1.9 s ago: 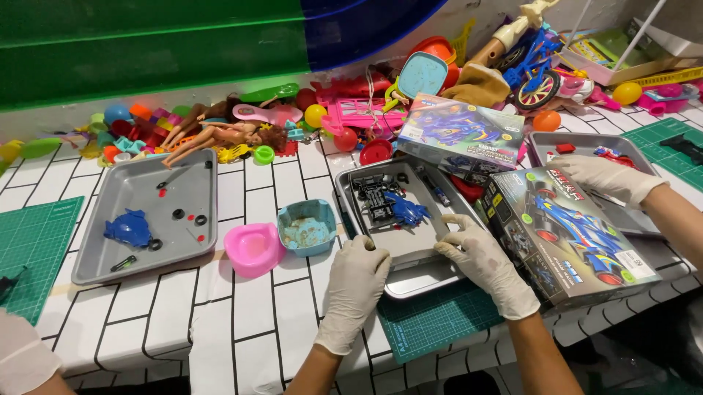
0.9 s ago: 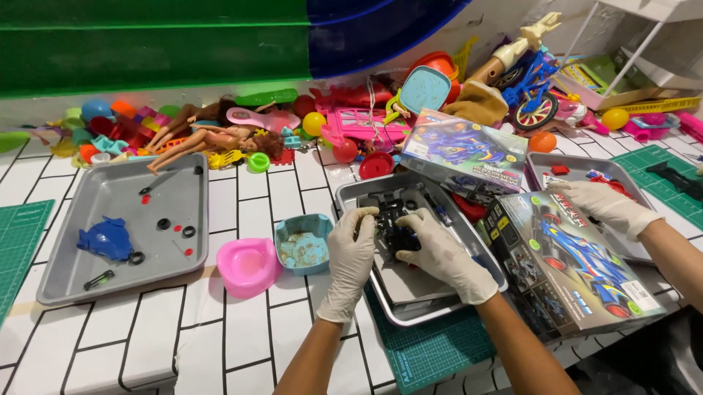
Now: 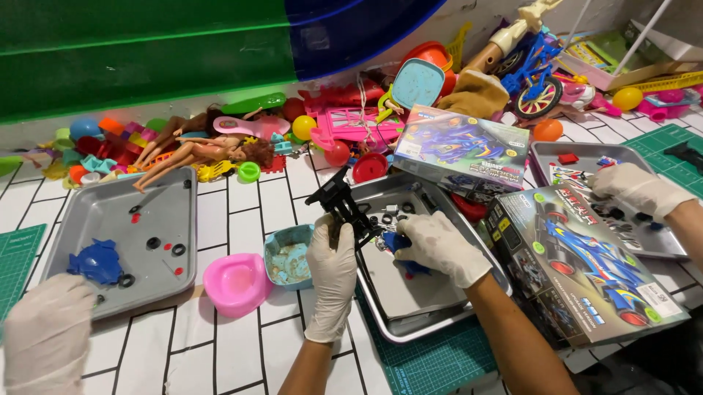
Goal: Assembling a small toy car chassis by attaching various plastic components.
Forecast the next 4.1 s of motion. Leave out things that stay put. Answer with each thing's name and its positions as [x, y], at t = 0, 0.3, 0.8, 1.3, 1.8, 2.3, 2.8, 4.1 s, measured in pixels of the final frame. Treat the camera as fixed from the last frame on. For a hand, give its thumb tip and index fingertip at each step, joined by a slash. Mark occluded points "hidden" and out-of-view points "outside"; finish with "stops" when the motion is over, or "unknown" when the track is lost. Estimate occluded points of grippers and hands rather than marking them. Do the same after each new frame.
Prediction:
black toy car chassis: [345, 206] [344, 206] [350, 195] [328, 195] [328, 195] [375, 211] [396, 215] [386, 206]
blue toy car body shell: [404, 252] [415, 271] stops
left hand: [347, 223]/[343, 217] [346, 222]/[342, 215] [353, 207]/[348, 197] [342, 207]/[338, 201] [339, 208]/[335, 201] [368, 221]/[349, 199] [381, 225]/[364, 188] [387, 225]/[390, 227]
right hand: [395, 256]/[401, 240] [405, 224]/[401, 219] [409, 230]/[403, 228] [375, 244]/[372, 242] [377, 237]/[381, 228] [408, 205]/[402, 198] [406, 202]/[399, 198] [381, 226]/[386, 219]

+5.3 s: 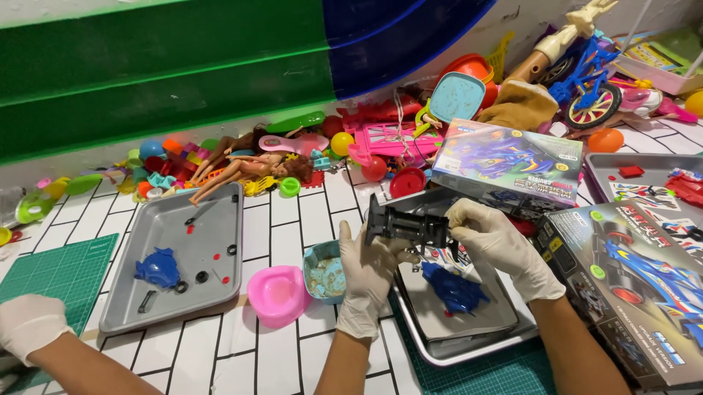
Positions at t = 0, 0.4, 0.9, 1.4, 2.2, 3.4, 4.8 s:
black toy car chassis: [409, 227] [404, 221] [457, 254] [437, 263] [428, 257] stops
left hand: [341, 223]/[383, 215] [373, 220]/[380, 214] [391, 226]/[430, 222] [430, 251]/[420, 224] [422, 249]/[411, 221] [421, 243]/[404, 220] [421, 246]/[404, 221]
right hand: [449, 234]/[449, 231] [453, 224]/[449, 220] [455, 212]/[451, 205] [445, 219]/[449, 216] [428, 235]/[426, 240] [435, 232]/[429, 235] [437, 232]/[425, 233]

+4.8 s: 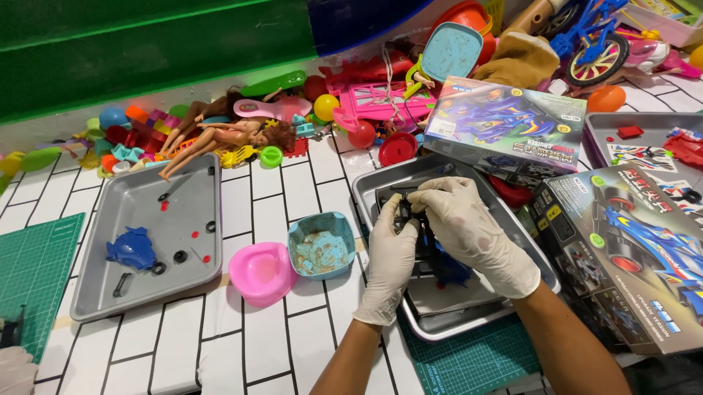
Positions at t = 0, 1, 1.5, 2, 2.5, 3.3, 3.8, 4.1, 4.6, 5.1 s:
black toy car chassis: [417, 233] [366, 207] [361, 207] [367, 211] [380, 216] [393, 222] [405, 230] [406, 235] [415, 242] [419, 243]
left hand: [413, 219]/[395, 193] [358, 202]/[331, 186] [355, 201]/[327, 185] [361, 203]/[336, 185] [375, 208]/[352, 186] [384, 226]/[363, 191] [399, 228]/[379, 200] [401, 230]/[381, 201] [427, 222]/[422, 217] [425, 220]/[423, 219]
right hand: [430, 204]/[417, 205] [437, 230]/[435, 228] [422, 235]/[420, 230] [421, 239]/[415, 231] [414, 236]/[417, 223] [430, 223]/[424, 210] [444, 212]/[435, 202] [444, 210]/[439, 196] [427, 213]/[426, 211] [420, 219]/[418, 214]

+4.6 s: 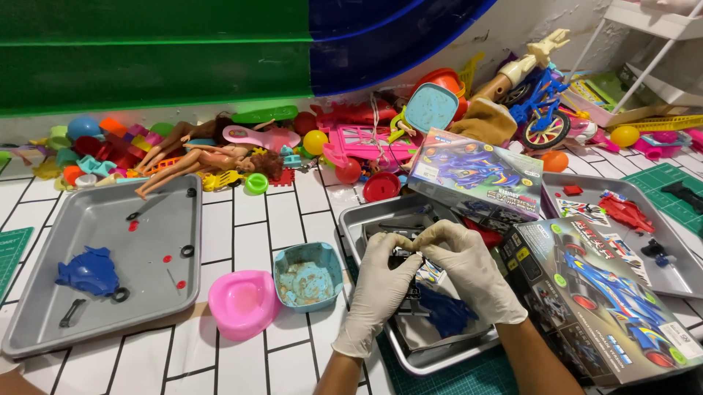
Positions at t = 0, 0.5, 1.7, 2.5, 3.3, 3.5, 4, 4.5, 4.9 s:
black toy car chassis: [406, 274] [411, 276] [414, 272] [413, 261] [409, 259] stops
left hand: [419, 256]/[414, 251] [417, 254]/[415, 253] [408, 260]/[414, 246] [406, 257]/[409, 219] [405, 255]/[403, 216] [405, 256]/[403, 217] [406, 256]/[404, 217] [404, 255]/[407, 219] [407, 256]/[411, 220]

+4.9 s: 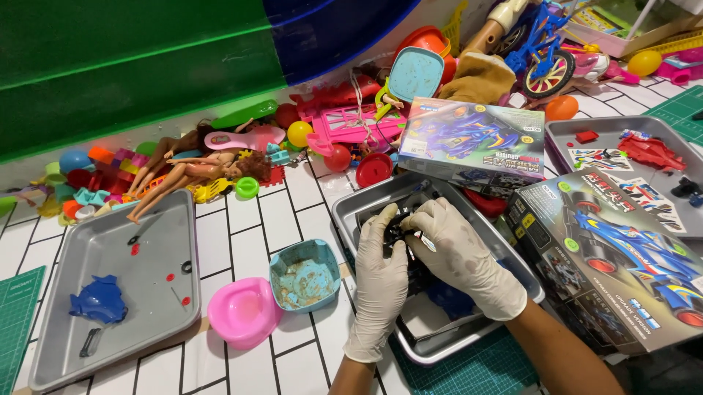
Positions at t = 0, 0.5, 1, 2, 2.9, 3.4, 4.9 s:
black toy car chassis: [403, 241] [393, 247] [364, 241] [333, 237] [355, 241] [404, 256] [426, 284]
left hand: [397, 244]/[395, 205] [383, 238]/[370, 203] [356, 231]/[335, 200] [325, 234]/[285, 197] [350, 236]/[313, 196] [399, 250]/[388, 209] [379, 222]/[370, 213]
right hand: [412, 234]/[405, 225] [422, 222]/[422, 213] [430, 244]/[431, 232] [413, 253]/[414, 247] [403, 208]/[403, 210] [436, 187]/[438, 173] [401, 206]/[396, 193]

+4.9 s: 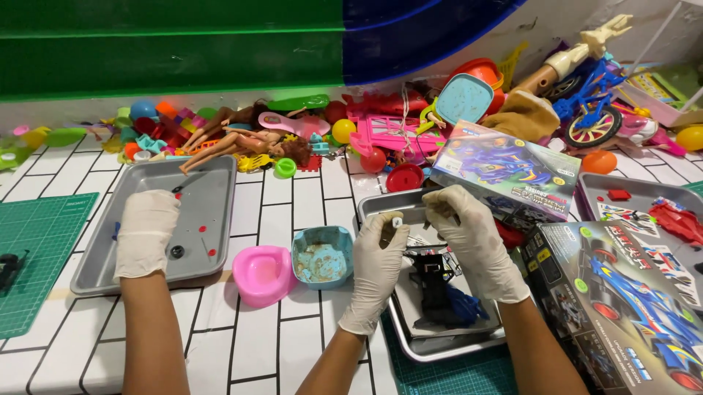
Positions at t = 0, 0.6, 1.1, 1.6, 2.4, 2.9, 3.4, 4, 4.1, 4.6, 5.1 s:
black toy car chassis: [433, 287] [433, 287] [433, 287] [433, 287] [433, 287] [433, 287] [433, 287] [432, 259] [430, 266] [418, 260] [412, 258]
small white plastic gear: [397, 223] [408, 227] [410, 230] [413, 234] [416, 236] [425, 225] hidden hidden hidden hidden hidden
left hand: [405, 221]/[398, 212] [416, 230]/[409, 216] [417, 231]/[413, 216] [418, 236]/[413, 218] [425, 238]/[415, 217] [420, 235]/[406, 195] [414, 252]/[409, 258] [426, 246]/[417, 224] [425, 246]/[419, 227] [401, 234]/[401, 217] [396, 230]/[397, 217]
right hand: [428, 212]/[426, 199] [411, 223]/[417, 208] [410, 228]/[418, 211] [413, 227]/[398, 220] [424, 230]/[405, 229] [423, 217]/[413, 214] [431, 253]/[434, 253] [444, 213]/[444, 220] [434, 218]/[436, 221] [415, 239]/[424, 224] [414, 241]/[416, 233]

